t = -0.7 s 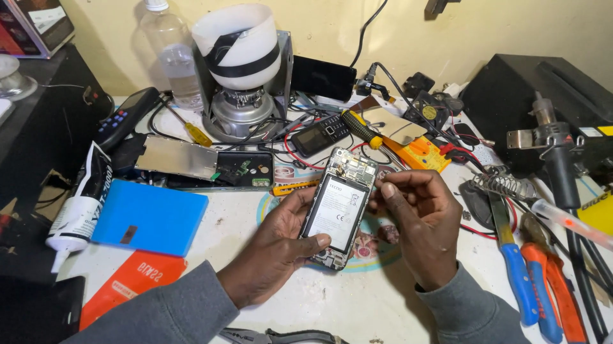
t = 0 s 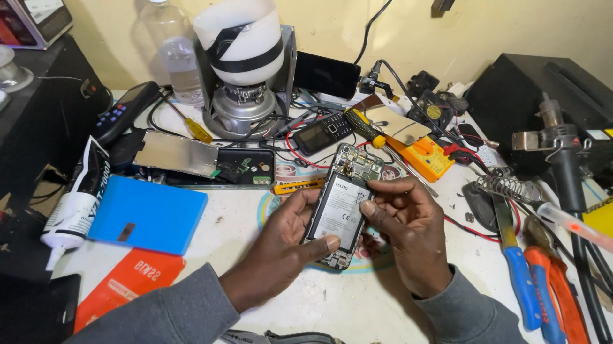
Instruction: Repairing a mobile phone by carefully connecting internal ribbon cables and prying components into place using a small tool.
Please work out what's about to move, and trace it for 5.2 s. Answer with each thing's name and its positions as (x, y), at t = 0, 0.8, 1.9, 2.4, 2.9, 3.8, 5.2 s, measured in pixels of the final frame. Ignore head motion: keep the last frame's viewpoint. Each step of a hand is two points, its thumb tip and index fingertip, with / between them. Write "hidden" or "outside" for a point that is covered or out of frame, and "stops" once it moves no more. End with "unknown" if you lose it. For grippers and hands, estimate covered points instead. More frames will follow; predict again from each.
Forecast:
opened smartphone with exposed battery: (342, 207) (340, 227) (342, 245) (345, 246) (343, 245) (343, 248) (344, 222)
left hand: (340, 241)/(337, 202) (316, 204)/(314, 185) (331, 214)/(340, 211) (333, 215)/(322, 201) (334, 216)/(322, 202) (339, 222)/(327, 207) (338, 221)/(351, 208)
right hand: (364, 207)/(373, 186) (362, 214)/(373, 201) (353, 216)/(381, 207) (351, 223)/(380, 205) (351, 223)/(381, 206) (353, 216)/(383, 206) (359, 209)/(360, 195)

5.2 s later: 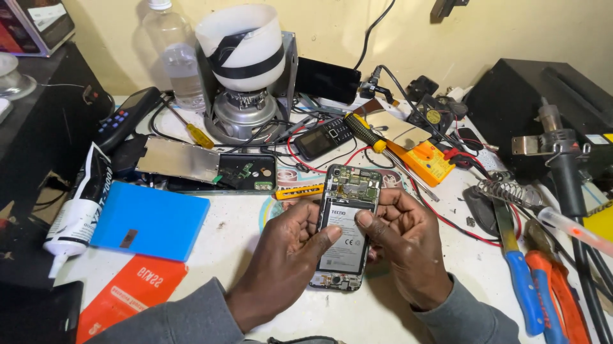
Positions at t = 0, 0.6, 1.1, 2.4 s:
opened smartphone with exposed battery: (346, 227) (333, 218) (350, 237) (330, 216)
left hand: (340, 227)/(353, 214) (327, 215)/(332, 209) (355, 248)/(347, 244) (328, 216)/(330, 203)
right hand: (360, 215)/(361, 200) (340, 227)/(341, 219) (366, 220)/(396, 218) (365, 208)/(382, 186)

